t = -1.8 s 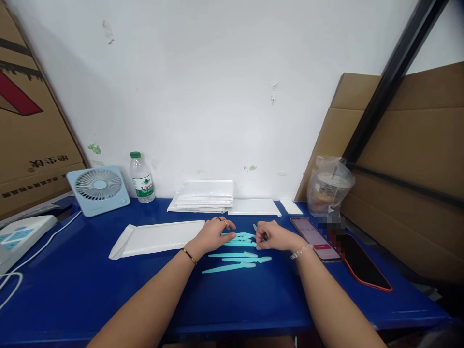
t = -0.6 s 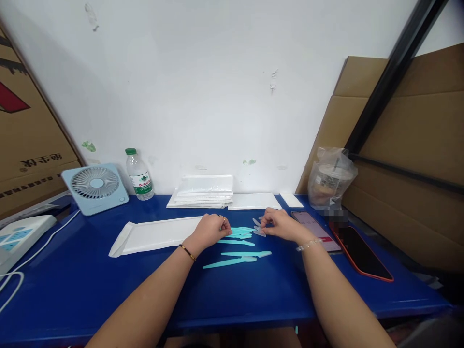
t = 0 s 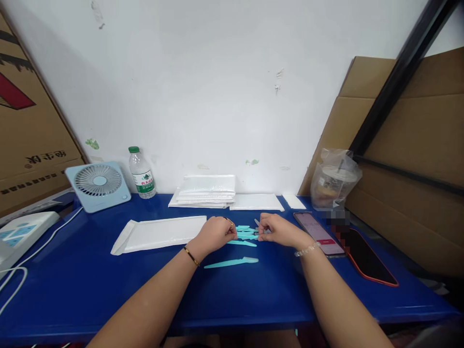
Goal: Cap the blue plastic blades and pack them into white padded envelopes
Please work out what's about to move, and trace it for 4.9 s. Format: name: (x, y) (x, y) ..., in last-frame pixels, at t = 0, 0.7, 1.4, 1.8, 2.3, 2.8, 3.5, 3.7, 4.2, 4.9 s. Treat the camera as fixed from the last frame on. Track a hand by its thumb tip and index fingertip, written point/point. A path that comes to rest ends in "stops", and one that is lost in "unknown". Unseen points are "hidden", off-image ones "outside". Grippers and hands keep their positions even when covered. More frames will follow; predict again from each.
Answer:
bunch of blue plastic blades: (245, 234) (245, 236) (236, 235) (236, 235) (236, 235) (236, 235) (252, 251) (243, 248) stops
blue plastic blade: hidden hidden (236, 211) (236, 215) (235, 216) (236, 211) (231, 223) (236, 221) (236, 221) hidden
translucent blade cap: hidden hidden (253, 210) (251, 212) (248, 215) (247, 213) (245, 225) hidden hidden hidden
left hand: (235, 236)/(234, 238) (237, 244)/(236, 246) (229, 216)/(228, 219) (230, 220)/(230, 220) (231, 220)/(231, 221) (233, 219)/(234, 209) (247, 260)/(256, 245) (243, 247)/(246, 241) (233, 225)/(231, 228) (233, 225)/(232, 228)
right hand: (260, 238)/(263, 237) (252, 237)/(249, 234) (261, 208)/(257, 209) (255, 212)/(252, 212) (254, 214)/(250, 213) (254, 213)/(250, 210) (249, 224)/(249, 223) (252, 223)/(252, 222) (256, 214)/(252, 215) (250, 221)/(248, 221)

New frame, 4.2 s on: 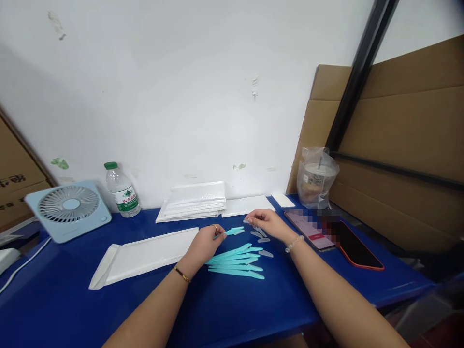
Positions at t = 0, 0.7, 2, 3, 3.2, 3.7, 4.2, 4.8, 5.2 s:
translucent blade cap: (266, 254) (266, 254) (266, 254) (266, 254) (266, 254) (266, 254) (263, 252) (257, 245) hidden
left hand: (226, 234)/(225, 238) (227, 234)/(226, 237) (228, 238)/(226, 237) (230, 248)/(227, 249) (229, 246)/(228, 249) (230, 243)/(230, 245) (233, 251)/(230, 251) (231, 250)/(225, 251) (229, 243)/(226, 241)
right hand: (248, 219)/(245, 221) (243, 228)/(241, 228) (251, 234)/(246, 230) (258, 243)/(257, 241) (254, 244)/(253, 241) (245, 243)/(244, 241) (272, 254)/(269, 253) (263, 249)/(262, 247) (258, 223)/(253, 224)

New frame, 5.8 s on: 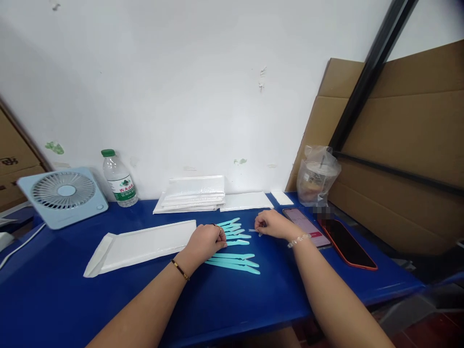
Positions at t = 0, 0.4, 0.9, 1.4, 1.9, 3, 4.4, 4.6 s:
blue plastic blade: hidden hidden hidden hidden (235, 258) (235, 258) (238, 252) (236, 248)
left hand: (225, 245)/(223, 246) (226, 244)/(224, 246) (223, 246)/(220, 247) (229, 244)/(228, 242) (226, 248)/(224, 250) (228, 251)/(225, 251) (230, 254)/(229, 254) (229, 250)/(226, 251)
right hand: (261, 229)/(258, 233) (254, 242)/(255, 241) (250, 244)/(252, 241) (254, 238)/(253, 236) (261, 242)/(258, 239) (262, 247)/(260, 241) (264, 226)/(260, 226) (260, 230)/(262, 231)

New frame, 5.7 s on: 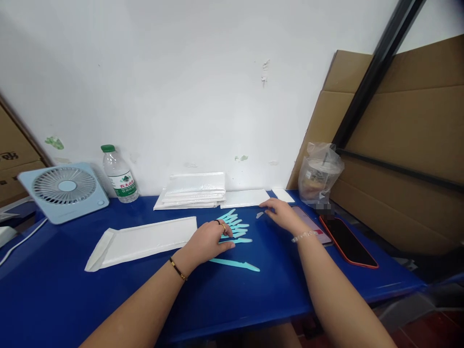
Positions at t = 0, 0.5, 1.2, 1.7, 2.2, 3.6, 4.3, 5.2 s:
white padded envelope: (143, 242) (143, 242) (143, 242) (143, 242) (143, 242) (181, 214) (205, 205) (219, 201)
bunch of blue plastic blades: (233, 225) (233, 225) (233, 225) (233, 234) (233, 239) (254, 209) (271, 189) hidden
blue plastic blade: (234, 264) (233, 230) (231, 225) hidden hidden hidden hidden hidden
translucent blade cap: (260, 215) (256, 217) (242, 223) hidden hidden hidden hidden hidden
left hand: (233, 248)/(232, 240) (229, 238)/(227, 240) (225, 228)/(223, 230) (229, 243)/(230, 230) (228, 244)/(230, 235) (167, 186)/(163, 185) (195, 184)/(210, 187) unknown
right hand: (265, 213)/(258, 210) (261, 219)/(259, 220) (244, 225)/(241, 225) (240, 245)/(232, 220) (241, 243)/(236, 238) (238, 211)/(235, 206) (258, 183)/(251, 194) (227, 207)/(225, 205)

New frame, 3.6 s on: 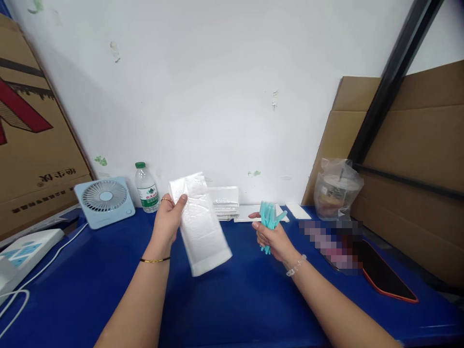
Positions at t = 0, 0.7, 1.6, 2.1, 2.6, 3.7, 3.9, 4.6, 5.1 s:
white padded envelope: (200, 224) (222, 217) (236, 213) (247, 211) (250, 256) (253, 266) (254, 268) (258, 259) (253, 294)
bunch of blue plastic blades: (269, 222) (283, 206) (270, 227) (264, 195) (271, 265) (260, 291) (258, 276) (263, 259) (253, 277)
left hand: (189, 198)/(185, 197) (213, 197)/(225, 200) unknown
right hand: (252, 224)/(250, 219) (271, 198)/(265, 209) (244, 219)/(241, 217) (242, 207)/(247, 209) (256, 279)/(246, 263) (281, 279)/(264, 275) (288, 273)/(270, 270) (288, 272)/(263, 249) (267, 294)/(248, 275)

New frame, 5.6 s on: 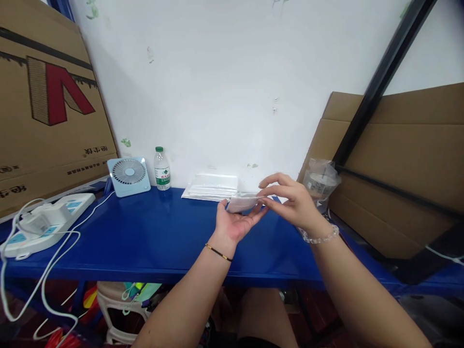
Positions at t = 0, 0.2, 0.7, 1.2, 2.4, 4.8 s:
white padded envelope: (243, 203) (248, 209) (237, 212) (236, 217) (238, 244) (215, 180)
left hand: (237, 197)/(248, 191) (239, 201)/(247, 195) (238, 208)/(247, 204) (239, 214)/(248, 213) (241, 299)/(239, 268) (219, 243)/(214, 227)
right hand: (265, 201)/(259, 199) (267, 225)/(256, 216) (256, 237)/(242, 225) (244, 232)/(242, 236) (248, 265)/(249, 263) (232, 178)/(235, 179)

